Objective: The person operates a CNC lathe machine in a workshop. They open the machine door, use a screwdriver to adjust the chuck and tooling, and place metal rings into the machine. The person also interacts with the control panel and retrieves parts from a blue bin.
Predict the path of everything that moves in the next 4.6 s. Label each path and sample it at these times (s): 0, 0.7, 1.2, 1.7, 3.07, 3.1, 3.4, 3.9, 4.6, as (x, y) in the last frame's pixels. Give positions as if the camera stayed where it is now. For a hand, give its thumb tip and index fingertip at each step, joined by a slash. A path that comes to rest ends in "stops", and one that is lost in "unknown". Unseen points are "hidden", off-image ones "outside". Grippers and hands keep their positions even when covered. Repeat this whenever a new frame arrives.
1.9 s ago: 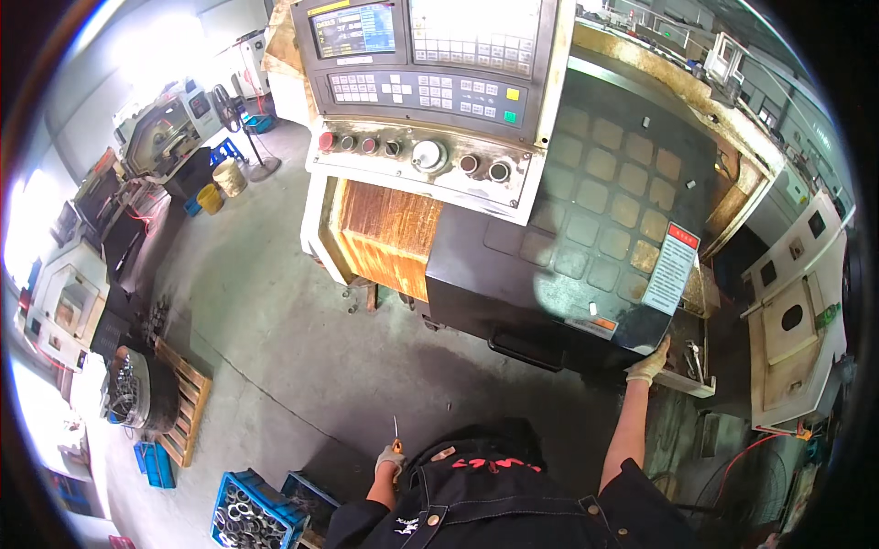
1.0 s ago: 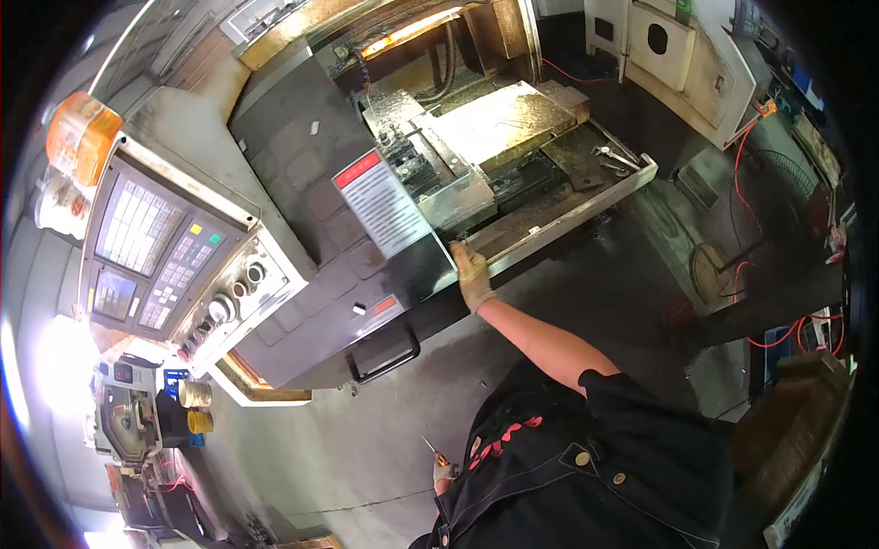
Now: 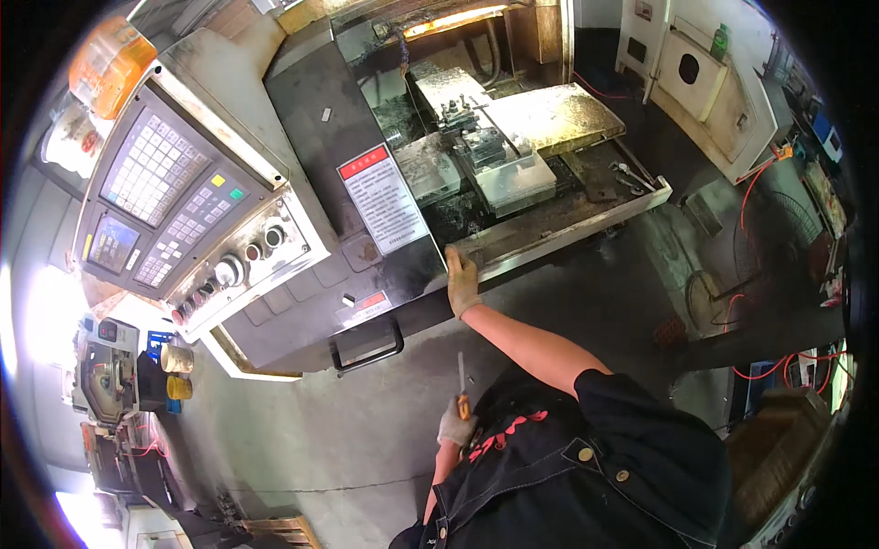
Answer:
orange-handled screwdriver: (463, 391) (464, 294) (463, 226) (450, 217) (408, 163) (408, 164) (417, 182) (446, 267) (295, 293)
dark sliding lathe door with white warning label: (336, 220) (314, 156) stops
metal ring blank: hidden (457, 236) (494, 200) (477, 194) (417, 138) (416, 137) (413, 135) stops
left hand: (472, 414)/(462, 403) (495, 337)/(485, 325) (474, 246)/(461, 243) (463, 234)/(449, 235) (412, 178)/(404, 185) (413, 177)/(405, 184) (427, 201)/(414, 200) (464, 277)/(452, 269) (293, 307)/(284, 283)
right hand: (451, 247)/(442, 261) (457, 248)/(449, 258) (497, 210)/(491, 221) (482, 213)/(473, 216) (408, 151)/(408, 154) (410, 147)/(409, 150) (405, 147)/(404, 148) (401, 151)/(400, 143) (403, 145)/(404, 141)

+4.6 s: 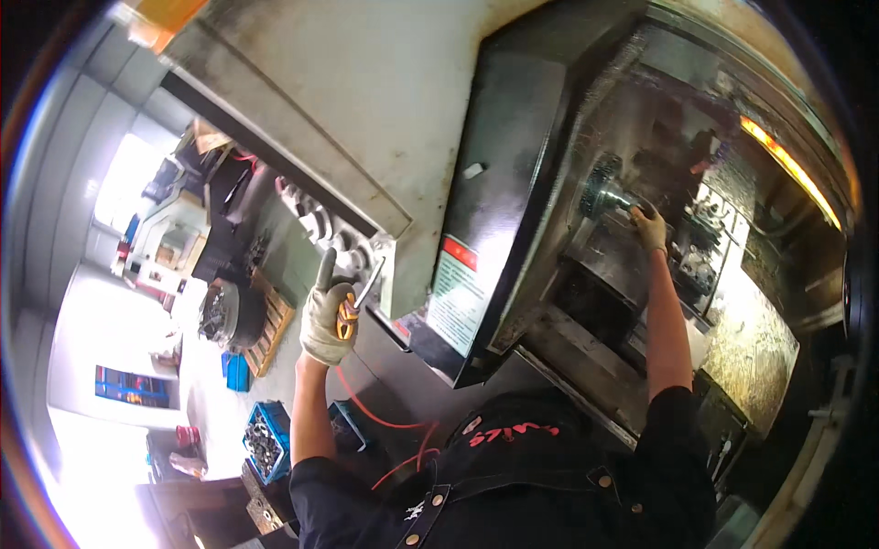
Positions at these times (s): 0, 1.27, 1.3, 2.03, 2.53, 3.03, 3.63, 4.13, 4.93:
orange-handled screwdriver: (357, 302) (338, 278) (331, 290) (357, 277) (473, 422) (609, 310) (550, 328) (573, 306) (584, 300)
machined metal ring: (629, 206) (606, 259) (591, 263) (633, 326) (663, 307) (669, 320) (740, 279) (666, 254) (639, 227)
metal ring blank: (643, 209) (620, 204) stops
left hand: (347, 310)/(354, 288) (348, 301)/(324, 269) (345, 302)/(321, 270) (375, 304)/(355, 270) (467, 428)/(475, 406) (600, 350)/(616, 318) (545, 353)/(543, 337) (565, 329)/(566, 308) (568, 323)/(569, 307)
right hand: (632, 206)/(638, 199) (593, 264)/(595, 261) (581, 265)/(584, 262) (622, 318)/(625, 311) (669, 291)/(663, 279) (681, 296)/(670, 285) (753, 260)/(747, 251) (655, 239)/(655, 235) (636, 233)/(642, 224)

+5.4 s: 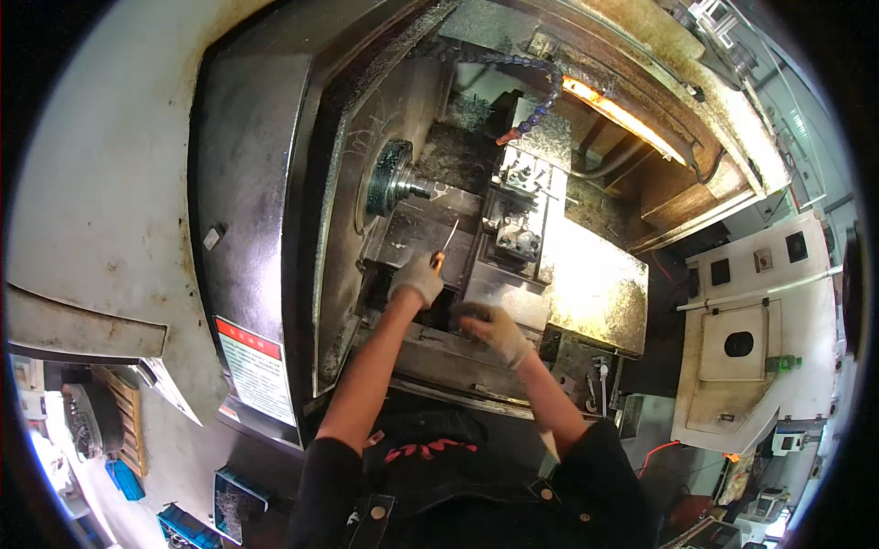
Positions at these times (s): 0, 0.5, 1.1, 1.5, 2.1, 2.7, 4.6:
orange-handled screwdriver: (442, 250) (470, 202) (458, 217) (415, 315) (391, 345) (370, 347) (208, 442)
machined metal ring: (467, 318) (496, 400) (497, 382) (452, 367) (399, 348) (417, 342) (397, 279)
left hand: (433, 276)/(429, 259) (461, 210)/(452, 205) (453, 232)/(446, 226) (411, 345)/(415, 326) (390, 381)/(390, 356) (374, 374)/(365, 352) (223, 448)/(215, 441)
right hand: (463, 321)/(457, 311) (498, 399)/(495, 390) (500, 367)/(496, 358) (447, 360)/(454, 337) (398, 349)/(397, 342) (407, 343)/(408, 347) (399, 293)/(390, 271)

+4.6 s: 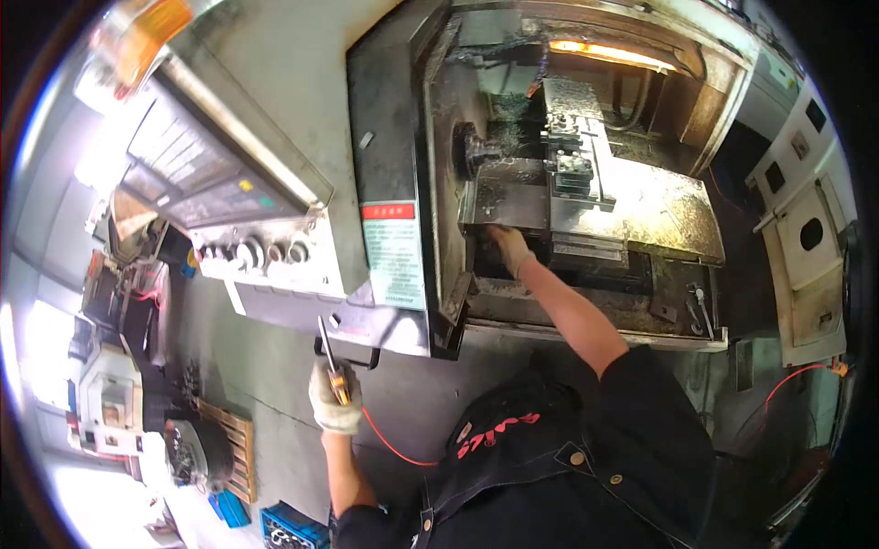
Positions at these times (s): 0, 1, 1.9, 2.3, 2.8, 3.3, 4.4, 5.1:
orange-handled screwdriver: (334, 371) (314, 307) (407, 444) (426, 463) (449, 481) (456, 512) (523, 533) (488, 509)
dark sliding lathe door with white warning label: (391, 185) (391, 185) (421, 213) (484, 218) (520, 240) (534, 220) hidden hidden
machined metal ring: (492, 233) (482, 244) (498, 371) (581, 378) (636, 379) (538, 404) outside hidden
left hand: (348, 378)/(341, 369) (315, 330)/(301, 298) (413, 456)/(410, 453) (434, 474)/(427, 471) (457, 496)/(451, 491) (469, 524)/(462, 522) (514, 523)/(523, 529) (480, 502)/(492, 506)
right hand: (496, 244)/(484, 229) (480, 240)/(474, 235) (490, 368)/(491, 343) (575, 377)/(578, 349) (637, 371)/(636, 356) (536, 392)/(527, 394) outside outside

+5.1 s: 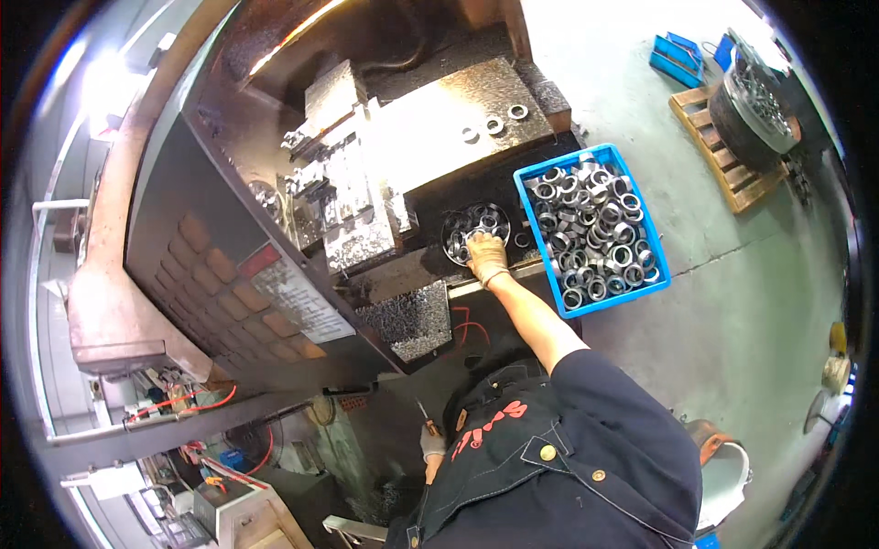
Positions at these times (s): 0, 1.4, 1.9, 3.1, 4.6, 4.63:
orange-handled screwdriver: (427, 420) (393, 407) (402, 428) (346, 247) hidden hidden
dark sliding lathe door with stained label: (233, 281) (233, 281) (216, 305) (162, 288) stops
shiny metal ring: (478, 239) (412, 301) hidden (370, 168) (447, 182) (448, 183)
left hand: (438, 429)/(427, 422) (406, 415)/(394, 405) (416, 432)/(408, 420) (350, 270)/(344, 261) (344, 183)/(339, 182) (343, 182)/(339, 183)
right hand: (470, 261)/(471, 245) (420, 310)/(412, 308) (367, 329)/(362, 324) (359, 170)/(363, 170) (442, 189)/(441, 189) (441, 190)/(440, 190)

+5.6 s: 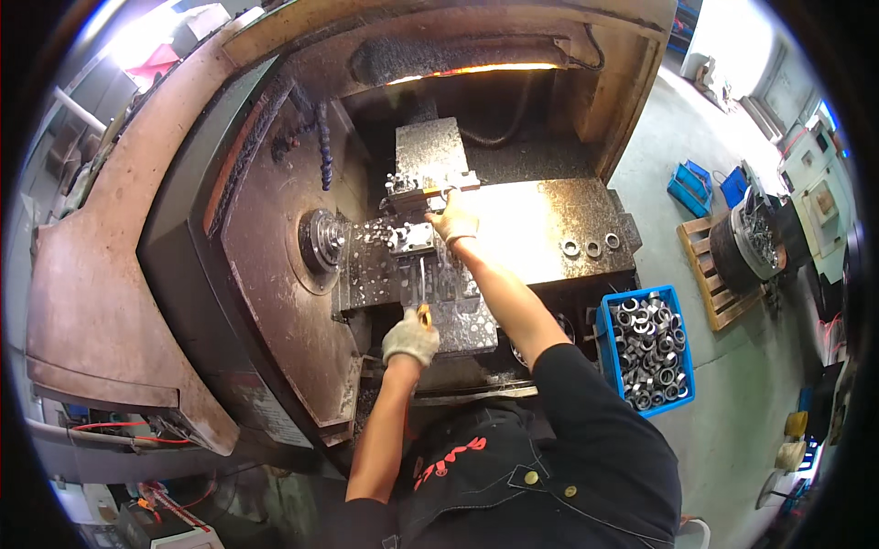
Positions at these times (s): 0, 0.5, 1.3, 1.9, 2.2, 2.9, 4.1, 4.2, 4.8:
orange-handled screwdriver: (424, 302) (413, 321) (402, 324) (419, 327) (458, 316) (366, 343) (350, 324) (349, 312) (343, 288)
shiny metal ring: (446, 196) (513, 166) (482, 189) (528, 223) (524, 246) (401, 291) (355, 244) (360, 242) (361, 240)
left hand: (429, 325)/(415, 321) (419, 345)/(406, 342) (411, 344)/(397, 342) (423, 345)/(413, 337) (457, 339)/(445, 332) (381, 358)/(371, 348) (359, 347)/(353, 341) (356, 335)/(350, 330) (350, 311)/(345, 310)
right hand: (432, 216)/(452, 197) (493, 173)/(501, 174) (476, 196)/(476, 188) (519, 220)/(518, 221) (514, 249)/(517, 248) (402, 298)/(394, 304) (350, 247)/(347, 243) (354, 244)/(350, 239) (354, 236)/(353, 235)

